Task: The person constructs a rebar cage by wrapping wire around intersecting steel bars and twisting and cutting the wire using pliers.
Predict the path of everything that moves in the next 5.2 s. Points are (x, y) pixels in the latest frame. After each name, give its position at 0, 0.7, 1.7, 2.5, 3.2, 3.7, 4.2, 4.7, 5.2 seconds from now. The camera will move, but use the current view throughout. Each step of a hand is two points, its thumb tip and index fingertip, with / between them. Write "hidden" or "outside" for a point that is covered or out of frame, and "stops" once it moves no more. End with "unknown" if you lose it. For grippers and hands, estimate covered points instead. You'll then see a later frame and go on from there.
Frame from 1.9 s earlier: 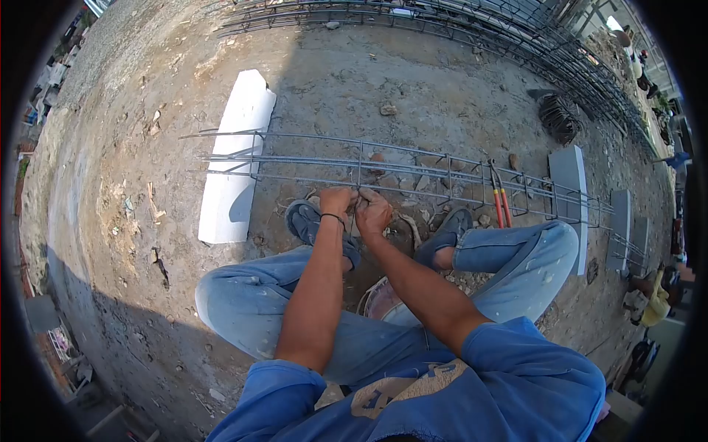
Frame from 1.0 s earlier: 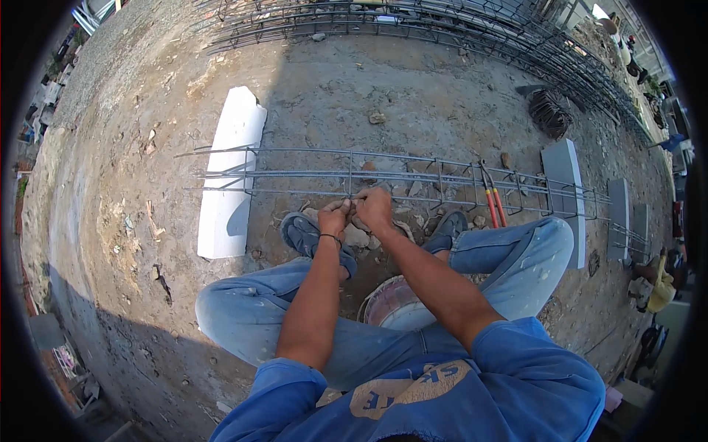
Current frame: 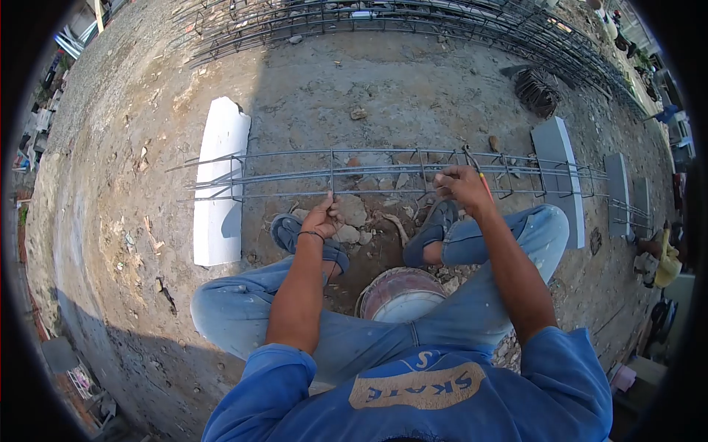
red-handled pliers: (478, 173) (479, 173) (336, 243) (344, 240) (364, 220) (346, 237) stops
length of thin tie wire: (332, 202) (331, 202) (331, 206) (333, 207) (346, 203) (334, 205) (337, 209) (336, 205) (337, 212)
left hand: (325, 192)/(336, 197) (331, 197)/(332, 199) (322, 212)/(323, 217) (344, 209)/(335, 216) (363, 204)/(366, 209) (350, 205)/(352, 216) stops
right hand: (438, 177)/(437, 180) (477, 187)/(483, 185) (329, 255)/(330, 254) (339, 243)/(342, 254) (373, 235)/(377, 226) (344, 250)/(341, 259) (353, 257)/(356, 251) (346, 261)/(357, 250) (352, 254)/(347, 254)

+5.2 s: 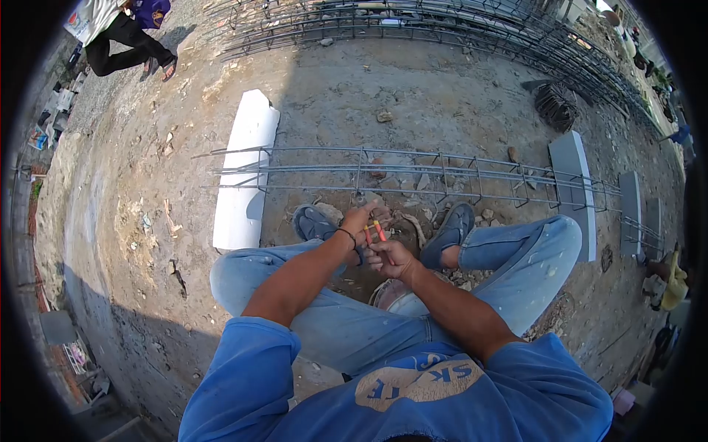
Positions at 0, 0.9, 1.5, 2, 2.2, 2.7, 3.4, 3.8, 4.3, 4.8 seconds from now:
red-handled pliers: (373, 227) (366, 240) (391, 233) (481, 163) (487, 177) stops
length of thin tie wire: (361, 204) (354, 212) (362, 196) (355, 168) (362, 180) (388, 196) (383, 213) (381, 215) (392, 213) (385, 188)
left hand: (377, 201)/(379, 208) (373, 215)/(374, 223) (379, 200)/(371, 211) (362, 159)/(369, 158) (365, 156)/(372, 159) (367, 145)/(374, 151) (372, 157)/(379, 156) (359, 165)/(362, 162) (366, 175)/(367, 169) (372, 185)/(373, 182)
right hand: (372, 245)/(367, 245) (369, 242)/(362, 256) (393, 263)/(382, 246) (478, 180)/(489, 170) (483, 192)/(500, 180) (404, 197)/(381, 205) (393, 222)/(386, 230) (396, 218)/(385, 227) (408, 211)/(393, 222) (395, 195)/(391, 183)

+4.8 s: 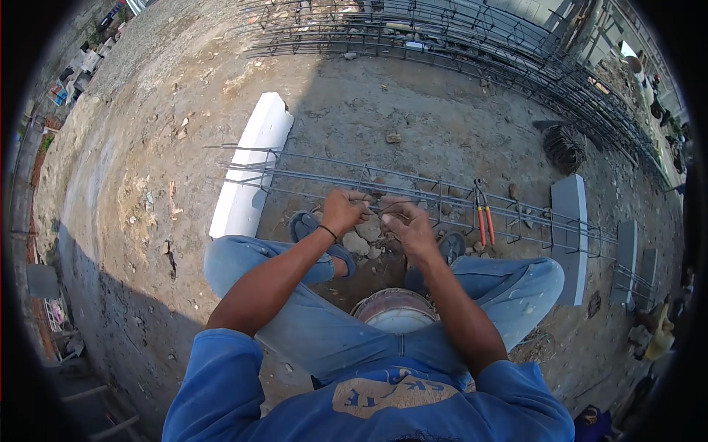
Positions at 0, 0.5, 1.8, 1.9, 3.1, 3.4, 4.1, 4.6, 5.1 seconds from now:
length of thin tie wire: (378, 208) (359, 173) (371, 124) (369, 126) (351, 145) (361, 143) (345, 143) (341, 147) (347, 146)
left hand: (367, 203)/(369, 200) (342, 180)/(348, 186) (366, 168)/(364, 166) stops
right hand: (385, 216)/(384, 204) (364, 152)/(364, 156) (363, 147)/(368, 147) (361, 146)/(366, 147) (363, 156)/(366, 159) (366, 157)/(367, 157) (374, 166)/(370, 161) (376, 171)/(373, 168) (372, 174)/(368, 169)

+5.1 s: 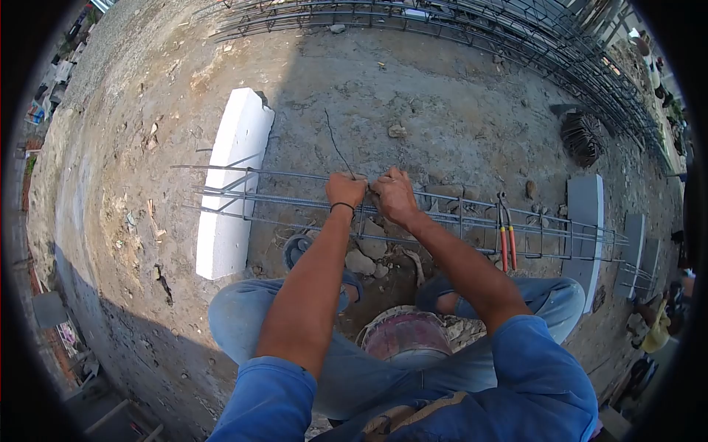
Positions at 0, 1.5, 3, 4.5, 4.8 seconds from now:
length of thin tie wire: (343, 158) (341, 157) (363, 170) (355, 155) (353, 142)
left hand: (363, 182)/(360, 179) (364, 181)/(359, 181) (344, 136)/(349, 142) (364, 178)/(356, 171) (364, 172)/(362, 170)
right hand: (378, 197)/(372, 190) (375, 181)/(373, 177) (368, 175)/(368, 168) (492, 242)/(514, 237) (492, 239)/(511, 234)

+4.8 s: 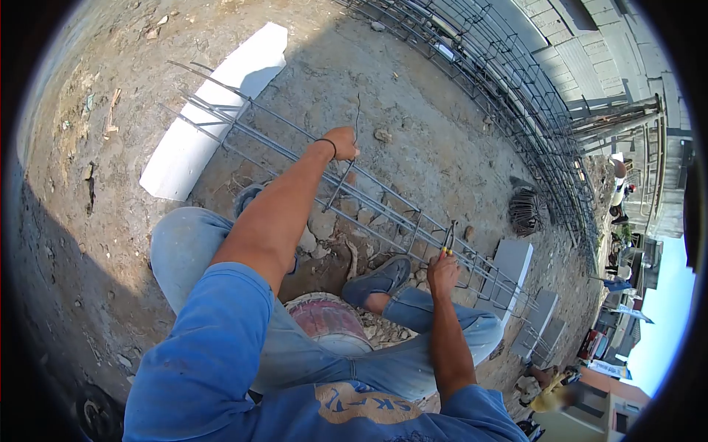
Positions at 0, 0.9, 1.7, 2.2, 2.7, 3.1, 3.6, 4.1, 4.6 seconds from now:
red-handled pliers: (447, 250) (454, 151) (389, 121) (380, 121) (379, 120) (387, 139) (392, 150) (394, 142) (392, 139)
length of thin tie wire: (357, 124) (358, 155) (339, 140) (331, 145) (324, 146) (330, 133) (345, 155) (341, 154) (335, 154)
left hand: (353, 154)/(351, 152) (407, 240)/(408, 235) (401, 272)/(401, 257) (401, 274)/(400, 257) (398, 273)/(396, 258) (399, 273)/(399, 257) stops
right hand: (433, 257)/(450, 259) (452, 159)/(454, 162) (395, 119)/(371, 109) (382, 120)/(363, 115) (376, 119)/(363, 114) (390, 140)/(394, 134) (391, 158)/(396, 153) (395, 144)/(394, 141) (394, 140)/(391, 136)

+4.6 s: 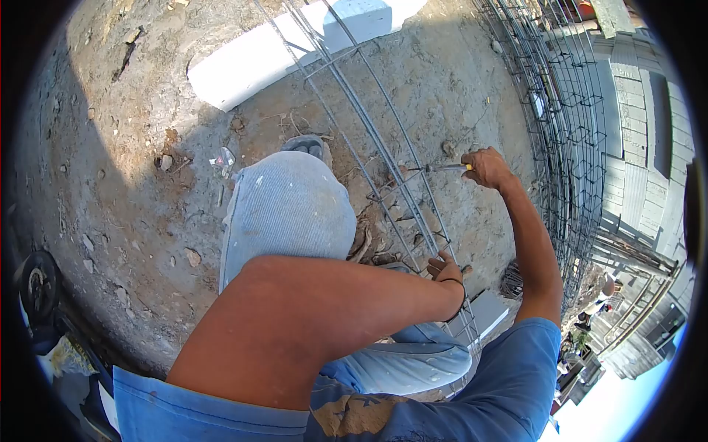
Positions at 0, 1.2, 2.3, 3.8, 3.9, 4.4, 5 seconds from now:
red-handled pliers: (466, 167) (465, 178) (466, 175) (467, 181) (464, 185) (466, 171) (465, 182)
length of thin tie wire: (429, 167) (443, 191) (434, 170) (440, 199) (438, 197) (446, 193) (452, 160)
right hand: (470, 172)/(469, 166) (467, 177)/(481, 191) (465, 169)/(476, 183) (471, 181)/(487, 196) (470, 178)/(482, 203) (479, 180)/(482, 160) (477, 192)/(479, 173)

